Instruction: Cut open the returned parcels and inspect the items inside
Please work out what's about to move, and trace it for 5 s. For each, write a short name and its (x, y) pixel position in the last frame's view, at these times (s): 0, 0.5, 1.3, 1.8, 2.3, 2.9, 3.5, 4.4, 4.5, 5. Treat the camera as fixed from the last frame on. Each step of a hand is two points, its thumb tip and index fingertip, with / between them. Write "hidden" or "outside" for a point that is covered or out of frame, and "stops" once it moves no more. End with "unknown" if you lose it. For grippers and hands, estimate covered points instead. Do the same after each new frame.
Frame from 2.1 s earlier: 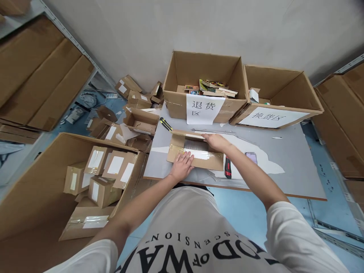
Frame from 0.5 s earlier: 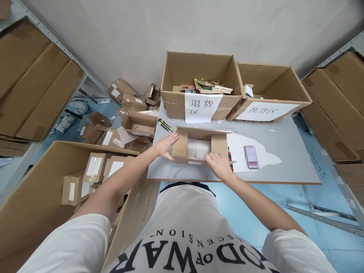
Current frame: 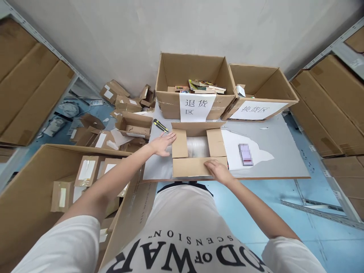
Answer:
cardboard parcel box with taped flaps: (198, 149) (197, 146) (195, 144) (198, 144) (198, 144) (203, 146) (212, 145) stops
white illustrated book: hidden hidden (194, 146) (194, 147) (194, 146) (194, 145) (204, 140) (188, 141) (187, 139) (191, 139)
white foam wrapping sheet: (197, 147) (197, 147) (197, 147) (194, 144) (196, 143) (198, 143) (213, 139) (182, 138) (181, 138) (174, 128)
left hand: (172, 154)/(177, 138) (195, 156)/(192, 153) (187, 165)/(172, 141) (190, 163)/(177, 142) (192, 163)/(177, 143) (193, 161)/(177, 141) (193, 144)/(184, 131) (176, 142)/(178, 140) (175, 142)/(175, 141) (164, 135)/(171, 135)
right hand: (209, 168)/(203, 163) (202, 154)/(202, 151) (212, 160)/(225, 141) (196, 146)/(204, 142) unknown

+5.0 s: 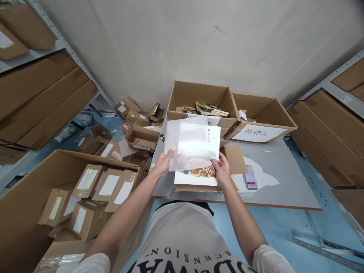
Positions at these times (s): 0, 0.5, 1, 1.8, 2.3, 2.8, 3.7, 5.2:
white illustrated book: (197, 155) (203, 156) (200, 157) (198, 159) (189, 153) (163, 146) (144, 135) (221, 146)
white foam wrapping sheet: (187, 144) (174, 143) (169, 146) (169, 151) (167, 138) (134, 134) (174, 131) (168, 154)
left hand: (173, 150)/(178, 150) (161, 144)/(162, 147) (159, 147)/(159, 151) (164, 151)/(161, 153) (172, 165)/(168, 164) (152, 159)/(147, 153) (131, 157)/(128, 148) (204, 166)/(197, 151)
right hand: (213, 160)/(215, 152) (218, 162)/(219, 155) (216, 162)/(216, 158) (213, 161)/(212, 158) (204, 155)/(204, 152) (187, 147)/(189, 139) (179, 131)/(179, 141) (234, 162)/(232, 154)

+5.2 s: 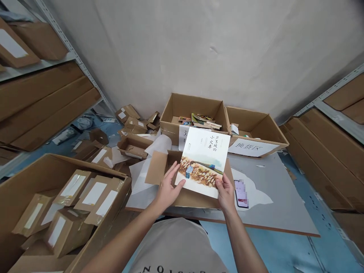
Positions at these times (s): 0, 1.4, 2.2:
white illustrated book: (203, 162) (196, 167) (190, 163)
left hand: (185, 181)/(181, 165) (181, 175)/(182, 164) (183, 174)/(181, 164)
right hand: (217, 179)/(218, 170) (212, 184)/(213, 173) (189, 196)/(191, 176)

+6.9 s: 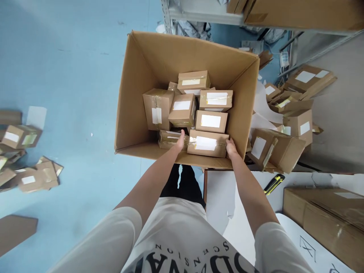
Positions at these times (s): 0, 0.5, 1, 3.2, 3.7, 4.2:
sealed cardboard parcel with white labels: (207, 144) (207, 143) (202, 144) outside outside (254, 272)
left hand: (183, 129)/(186, 131) (186, 129)/(194, 134) (162, 142)/(164, 128) outside (266, 265)/(269, 246) (239, 248)/(248, 236)

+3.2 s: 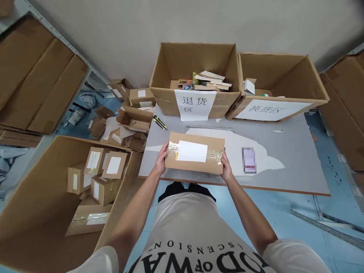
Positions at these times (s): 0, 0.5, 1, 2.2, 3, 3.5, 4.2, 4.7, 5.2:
left hand: (166, 151)/(170, 141) (173, 148)/(173, 140) (171, 164)/(173, 153) (176, 150)/(176, 143) (175, 167)/(176, 160) (172, 154)/(172, 156) (175, 153)/(174, 146) (172, 168)/(173, 159) (170, 156)/(173, 154)

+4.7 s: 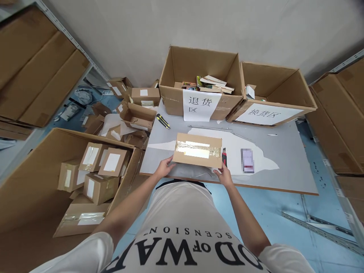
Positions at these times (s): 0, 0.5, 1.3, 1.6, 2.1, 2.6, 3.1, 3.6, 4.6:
red and black utility knife: (225, 159) (225, 159) (225, 159) (225, 159) (225, 159) (225, 159) (225, 159) (225, 159) (220, 135)
left hand: (176, 164)/(176, 156) (176, 151)/(178, 151) (179, 147)/(180, 145) (171, 150)/(173, 149) (177, 165)/(179, 162) (177, 148)/(177, 153) (181, 148)/(180, 140) (181, 148)/(176, 140) (193, 162)/(192, 148)

